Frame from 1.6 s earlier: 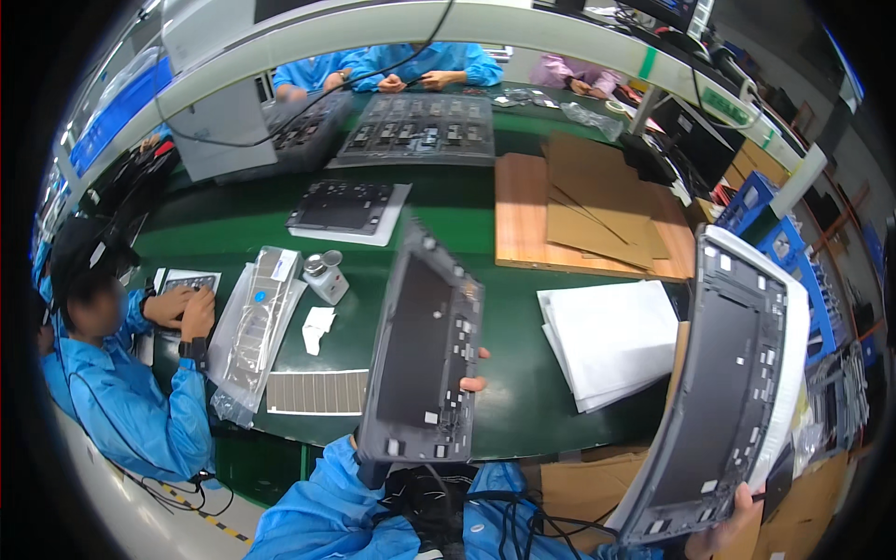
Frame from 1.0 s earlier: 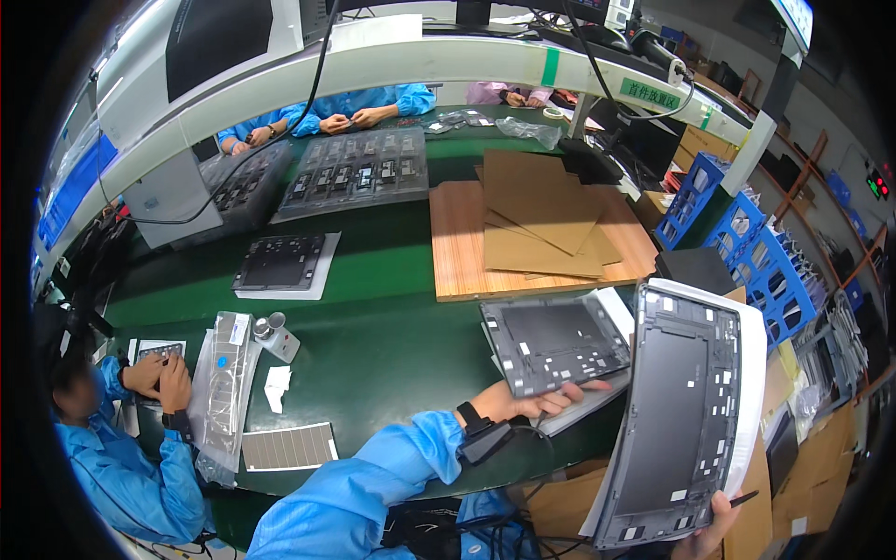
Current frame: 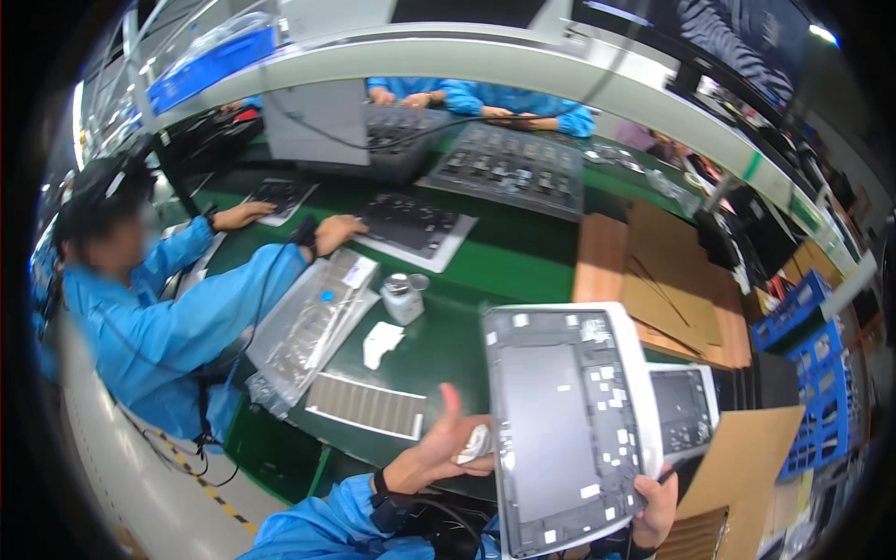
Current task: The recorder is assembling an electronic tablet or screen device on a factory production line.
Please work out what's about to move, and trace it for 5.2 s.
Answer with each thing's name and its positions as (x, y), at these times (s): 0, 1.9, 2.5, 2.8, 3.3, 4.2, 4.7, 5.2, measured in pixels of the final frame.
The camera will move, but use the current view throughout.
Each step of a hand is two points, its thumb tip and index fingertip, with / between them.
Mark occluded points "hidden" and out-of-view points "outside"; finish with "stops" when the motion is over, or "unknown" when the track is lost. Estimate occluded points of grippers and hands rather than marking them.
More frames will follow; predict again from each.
gray tablet housing with foam sheet: (563, 424) (506, 411) stops
black tweezers: (665, 476) hidden hidden hidden hidden (454, 419) stops
crumpled white wipe: (475, 444) (519, 382) (510, 378) (510, 377) (440, 454) hidden hidden hidden
thin black pointed stick: hidden (507, 389) (498, 389) (499, 388) (447, 397) (356, 406) stops
left hand: (447, 384)/(515, 432) (482, 445)/(492, 418) (483, 447)/(492, 420) (484, 447)/(494, 420) (423, 457)/(441, 412) (421, 428)/(425, 398) stops
right hand: (640, 478)/(635, 459) (532, 387)/(517, 369) (521, 387)/(514, 378) (520, 388)/(514, 378) (453, 466)/(441, 444) (443, 423)/(447, 413) (435, 425)/(437, 414) (436, 421)/(437, 414)

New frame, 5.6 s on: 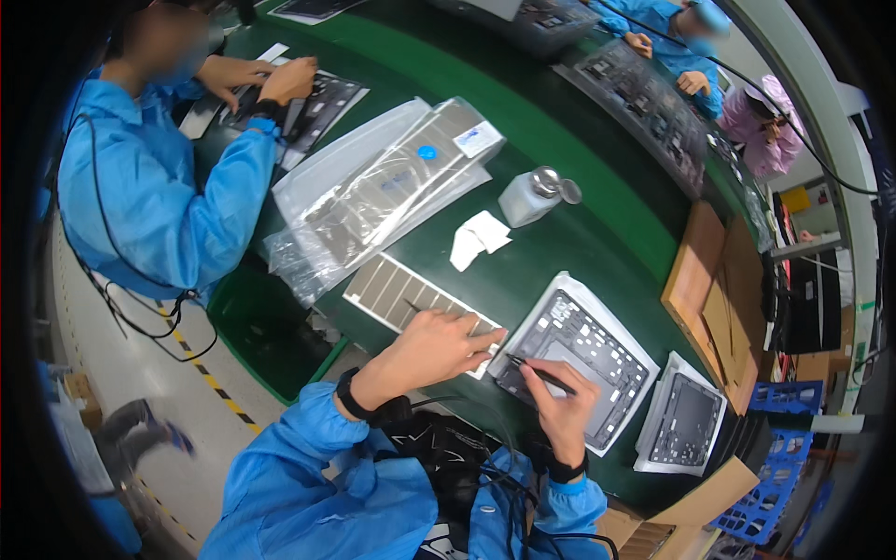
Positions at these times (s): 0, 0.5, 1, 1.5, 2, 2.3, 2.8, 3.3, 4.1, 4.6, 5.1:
gray tablet housing with foam sheet: (580, 367) (580, 367) (580, 367) (580, 367) (580, 367) (580, 367) (580, 367) (574, 342) (586, 161) (549, 128) (549, 128)
black tweezers: (540, 374) (656, 395) (648, 400) (645, 397) (639, 406) (647, 426) hidden hidden hidden hidden (636, 467)
thin black pointed stick: (414, 307) (556, 332) (578, 330) (581, 332) (578, 321) (574, 325) hidden hidden hidden hidden hidden
left hand: (488, 357)/(503, 332) (573, 398)/(611, 388) (583, 396)/(619, 374) (587, 401)/(617, 376) (594, 397)/(624, 374) (592, 395)/(621, 373) (579, 351)/(565, 323) (531, 301)/(519, 286) (481, 324)/(473, 317) (648, 388)/(631, 394) (648, 392)/(636, 391)
right hand: (526, 371)/(532, 362) (646, 392)/(652, 386) (636, 394)/(642, 391) (634, 391)/(640, 389) (631, 399)/(638, 394) (638, 422)/(649, 417) (626, 465)/(627, 452) (614, 398)/(621, 401) (640, 225)/(637, 222) (638, 471)/(625, 469) (640, 446)/(623, 454)

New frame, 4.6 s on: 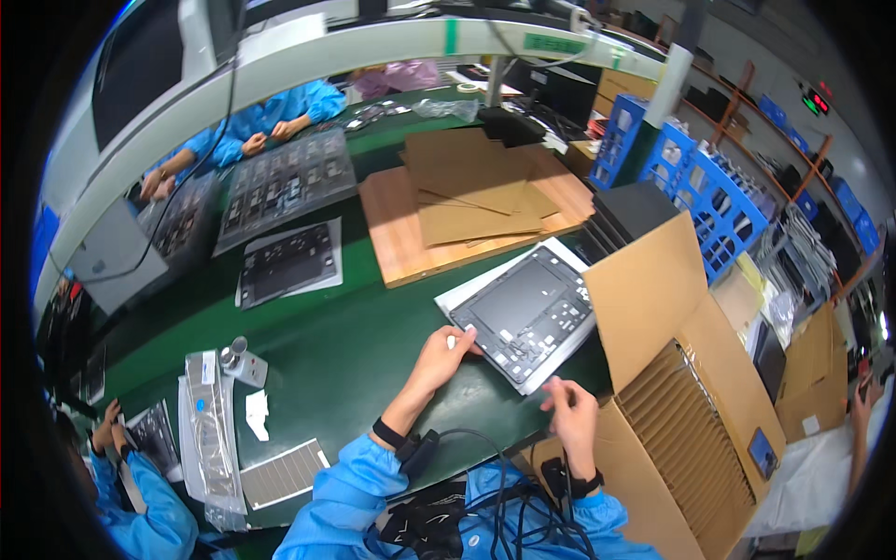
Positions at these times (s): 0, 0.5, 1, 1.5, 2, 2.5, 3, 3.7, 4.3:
gray tablet housing with foam sheet: (525, 312) (524, 313) (524, 311) (428, 371) (407, 399) (371, 414) stops
black tweezers: hidden (552, 378) (563, 369) (538, 379) (458, 333) hidden hidden hidden hidden
crumpled white wipe: (451, 342) (448, 346) (461, 344) (351, 415) (420, 488) (363, 467) (370, 376) (366, 382) (369, 389)
left hand: (471, 332)/(474, 349) (471, 336)/(468, 346) (484, 330)/(476, 337) (333, 385)/(368, 386) (427, 472)/(434, 462) (306, 479)/(341, 422) (394, 446)/(376, 417) (400, 448)/(386, 418) (388, 445)/(366, 424)
right hand: (555, 379)/(549, 389) (527, 367)/(526, 386) (544, 353)/(541, 355) (501, 389)/(488, 364) (452, 346)/(452, 322) (367, 473)/(355, 458) (392, 370)/(365, 364) (375, 384)/(376, 379) (381, 391)/(381, 386)

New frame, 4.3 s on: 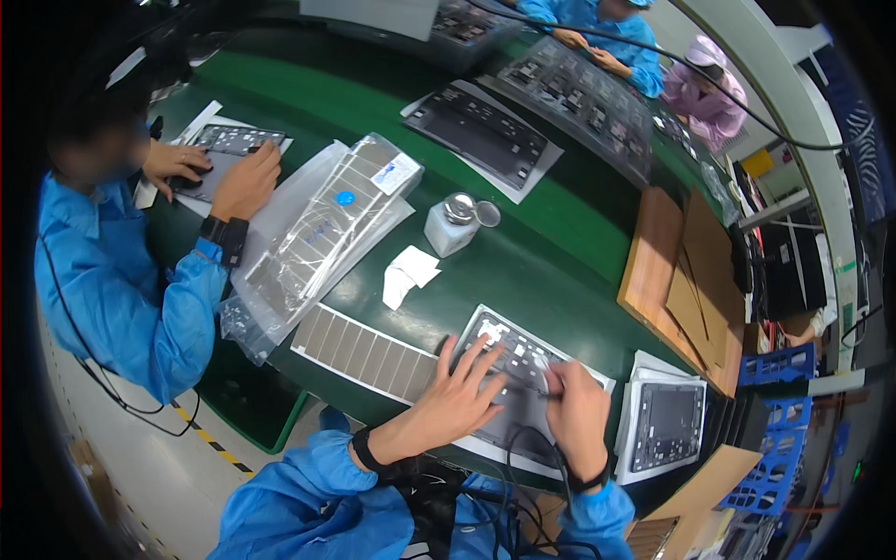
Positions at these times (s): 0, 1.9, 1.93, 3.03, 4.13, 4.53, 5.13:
black tweezers: hidden (480, 385) (480, 386) (641, 406) (618, 398) stops
thin black pointed stick: hidden hidden hidden hidden (529, 350) (532, 346) (539, 334)
left hand: (498, 416)/(502, 384) (414, 378)/(455, 351) (414, 378)/(455, 351) (524, 420)/(555, 397) (560, 413)/(585, 384) (566, 407)/(587, 381) (577, 396)/(585, 380)
right hand: (552, 379)/(559, 378) (463, 388)/(472, 376) (463, 387)/(472, 376) (631, 404)/(638, 400) (609, 399)/(615, 394) stops

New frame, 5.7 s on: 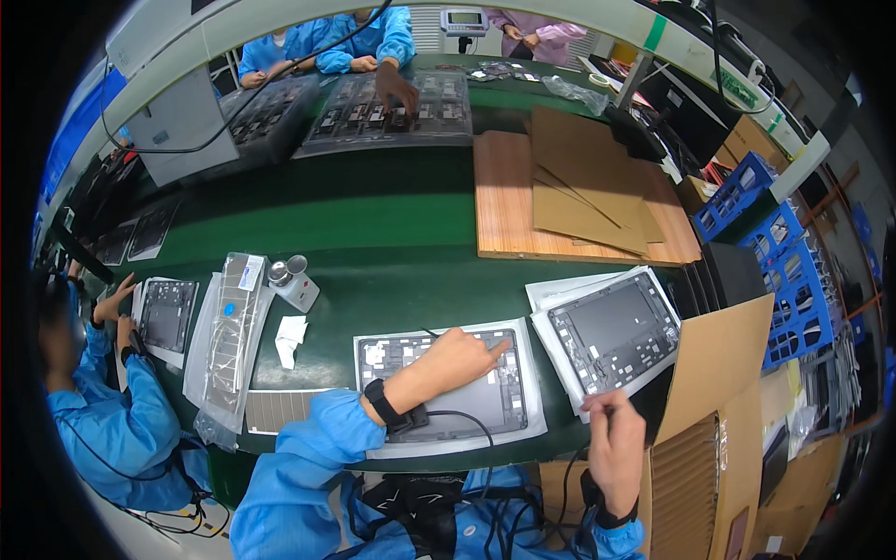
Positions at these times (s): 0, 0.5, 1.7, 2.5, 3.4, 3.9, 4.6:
gray tablet housing with foam sheet: (442, 385) (441, 384) (343, 200) stops
gray tablet housing with foam sheet: (615, 333) (615, 333) (615, 333) (615, 337) (612, 355) (456, 372) (404, 385)
black tweezers: (605, 407) hidden hidden hidden (623, 425) (560, 400) hidden
crumpled white wipe: hidden hidden hidden (460, 430) (495, 396) (466, 414) (413, 444)
left hand: (493, 370)/(502, 343) (366, 420)/(358, 413) (370, 425)/(360, 405) (480, 423)/(481, 410) (517, 388)/(517, 382) (398, 368)/(414, 372) (357, 418)/(414, 384)
right hand: (590, 409)/(590, 407) (510, 397)/(539, 388) (406, 339)/(407, 340) (596, 401)/(588, 422) (610, 407)/(602, 409) (527, 404)/(524, 388) (419, 448)/(422, 425)

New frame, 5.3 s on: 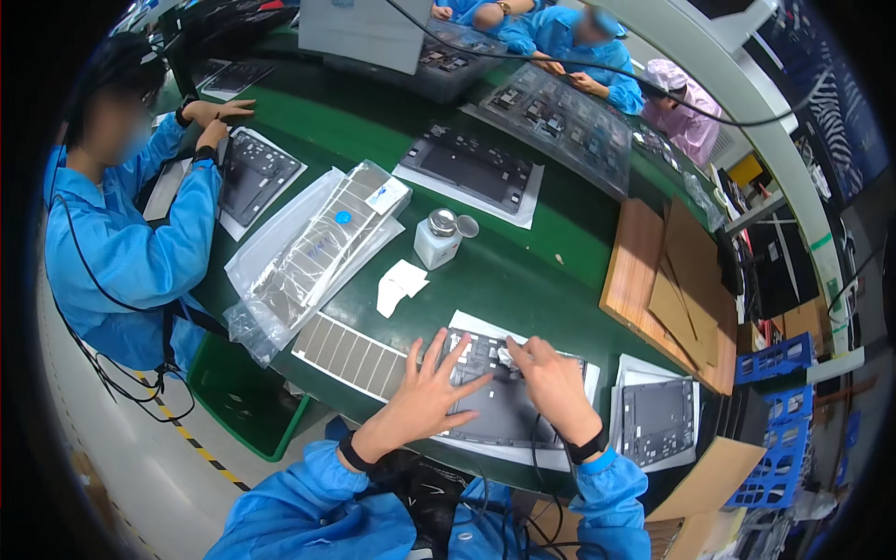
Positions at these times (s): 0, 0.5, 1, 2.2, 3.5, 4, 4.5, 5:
black tweezers: hidden hidden hidden (498, 385) (471, 384) (473, 384) (638, 408) (618, 390)
crumpled white wipe: (507, 354) (500, 348) (499, 350) hidden hidden hidden (411, 401) hidden
thin black pointed stick: hidden hidden hidden hidden (353, 377) (350, 375) (426, 375) (497, 372)
left hand: (475, 415)/(490, 379) (478, 416)/(493, 381) (478, 416)/(493, 383) (440, 427)/(443, 396) (431, 393)/(439, 362) (425, 392)/(438, 363) (436, 398)/(446, 364) (522, 423)/(554, 406)
right hand: (525, 369)/(516, 344) (517, 357)/(518, 351) (520, 362)/(517, 353) (478, 383)/(489, 377) (458, 387)/(461, 376) (459, 386)/(461, 374) (628, 410)/(633, 401) (607, 393)/(611, 383)

